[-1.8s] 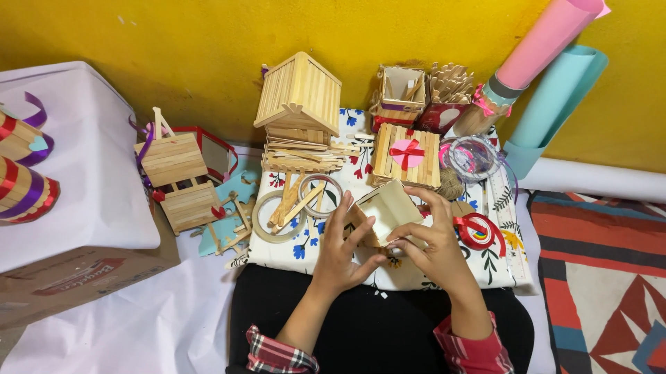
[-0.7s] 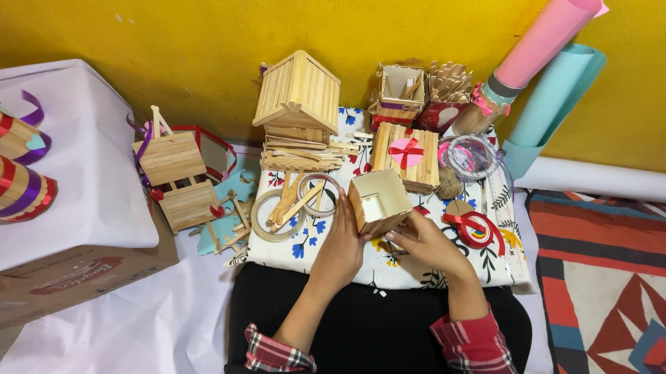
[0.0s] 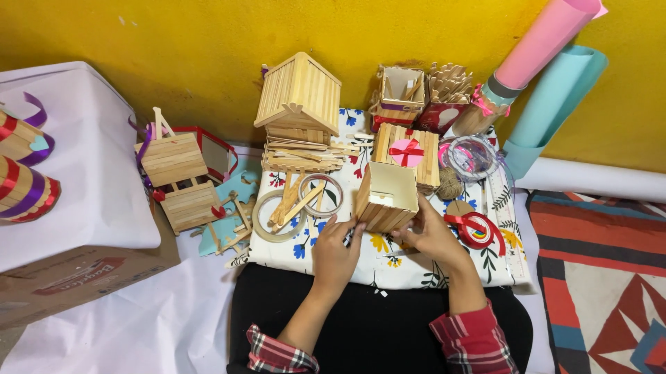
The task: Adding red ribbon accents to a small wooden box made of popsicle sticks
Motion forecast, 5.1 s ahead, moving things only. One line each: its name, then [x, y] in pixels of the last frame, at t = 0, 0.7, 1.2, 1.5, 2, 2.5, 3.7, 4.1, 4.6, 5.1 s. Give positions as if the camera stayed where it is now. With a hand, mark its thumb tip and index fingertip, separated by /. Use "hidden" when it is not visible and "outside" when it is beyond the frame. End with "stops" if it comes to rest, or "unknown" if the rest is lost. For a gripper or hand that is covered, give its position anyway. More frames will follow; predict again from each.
open popsicle-stick box: [387, 198] [384, 200] [389, 200] [391, 200] [389, 195] [389, 195] [389, 195] [389, 195] [389, 200] [369, 195]
thin white tape roll: [321, 195] [321, 195] [321, 195] [321, 195] [315, 219] [352, 218] [366, 229] [349, 222] [335, 218] [324, 215]
left hand: [362, 227]/[356, 224] [367, 233]/[357, 232] [373, 237]/[360, 223] [337, 218]/[328, 205] [341, 229]/[333, 228] [367, 245]/[363, 238] [370, 258]/[370, 241] [366, 240]/[364, 240] [350, 229]/[354, 234] [337, 225]/[345, 228]
right hand: [397, 235]/[406, 189] [389, 236]/[404, 189] [375, 237]/[401, 189] [386, 236]/[403, 196] [392, 265]/[396, 264] [367, 240]/[363, 226] [383, 236]/[381, 230] [379, 241]/[371, 237] [405, 235]/[410, 216] [384, 227]/[388, 216]

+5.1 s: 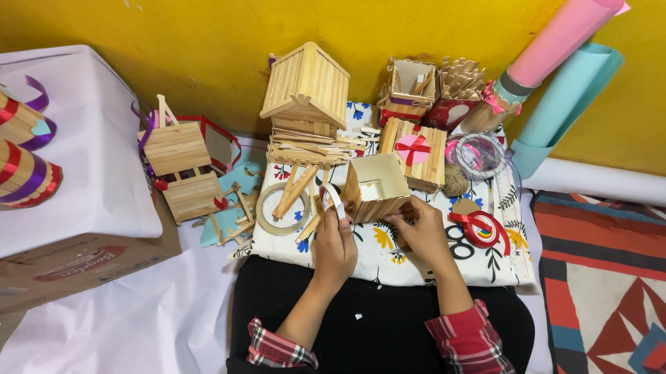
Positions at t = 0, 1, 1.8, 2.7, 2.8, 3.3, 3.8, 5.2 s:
thin white tape roll: [332, 207] [351, 231] [399, 232] [382, 244] [382, 243] [376, 248] [376, 253] [380, 256]
black-handled scissors: [454, 241] [454, 241] [448, 241] [453, 233] [458, 230] [454, 230] [452, 253] [433, 255]
left hand: [344, 218]/[352, 220] [366, 258]/[367, 260] [392, 259]/[407, 241] [388, 249]/[384, 226] [387, 250]/[385, 227] [391, 250]/[389, 229] [393, 256]/[391, 233] [397, 261]/[400, 237]
right hand: [390, 221]/[395, 210] [407, 239]/[409, 235] [462, 247]/[454, 236] [476, 249]/[468, 238] [479, 246]/[467, 232] [456, 263]/[459, 231] [466, 287]/[470, 263] [454, 279]/[449, 259]

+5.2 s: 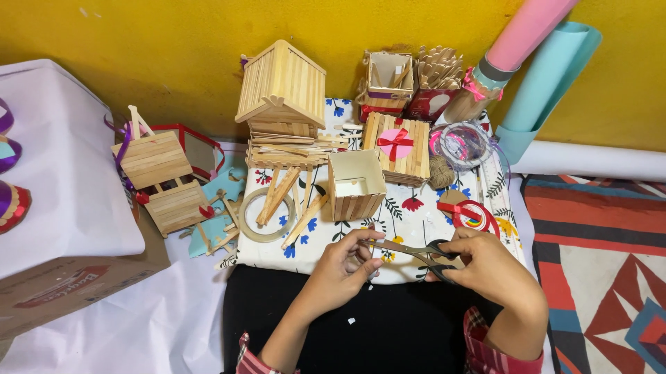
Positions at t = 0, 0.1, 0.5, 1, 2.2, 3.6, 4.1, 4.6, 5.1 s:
thin white tape roll: [364, 258] [364, 258] [365, 258] [365, 260] [389, 263] [404, 239] stops
black-handled scissors: [418, 252] [418, 252] [419, 254] [423, 254] [431, 229] stops
single popsicle stick: [305, 219] [305, 219] [305, 219] [305, 219] [305, 219] [310, 212] [280, 196] [368, 235] [395, 226]
left hand: [381, 263]/[383, 237] [381, 262]/[384, 237] [380, 262]/[384, 238] [383, 264]/[387, 241] [397, 276]/[391, 243] [316, 219]/[314, 217] [277, 214]/[285, 192] [359, 240]/[363, 240] [364, 231]/[366, 227]
right hand: [441, 275]/[436, 255] [442, 276]/[436, 256] [441, 277]/[433, 260] [446, 270]/[440, 255] [398, 257]/[398, 247] [411, 220]/[416, 194] [409, 215]/[411, 198] [400, 241]/[398, 210] [417, 232]/[415, 201]

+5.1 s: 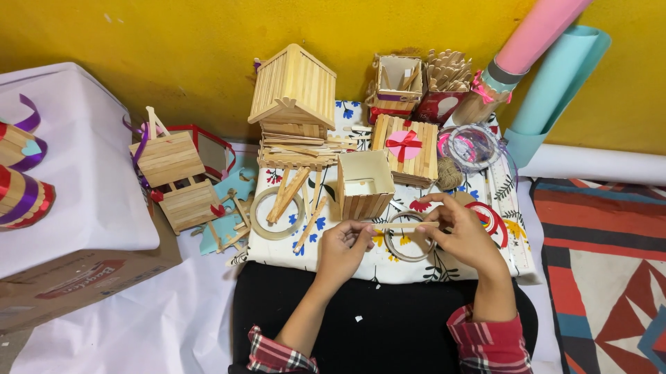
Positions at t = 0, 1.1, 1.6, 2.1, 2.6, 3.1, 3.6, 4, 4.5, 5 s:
thin white tape roll: [410, 237] [410, 237] [410, 237] [410, 237] [410, 237] [410, 237] [410, 237] [410, 237] [411, 237] [429, 224]
single popsicle stick: [401, 225] [403, 214] [402, 221] [401, 217] [401, 218] [400, 218] [393, 226] [379, 227] [368, 231] [369, 234]
left hand: [369, 229]/[372, 226] [373, 229]/[370, 217] [373, 236]/[374, 233] [371, 232]/[374, 230] [374, 232]/[376, 230] [377, 237]/[378, 232] [375, 236]/[371, 236] [353, 222]/[354, 229] [330, 218]/[329, 230] [335, 222]/[334, 219]
right hand: [422, 231]/[420, 202] [437, 196]/[457, 182] [415, 221]/[421, 217] [386, 230]/[386, 229] [385, 233]/[386, 233] [380, 235]/[389, 236] [411, 222]/[411, 217] [406, 230]/[404, 225] [428, 229]/[430, 220] [446, 215]/[445, 206]

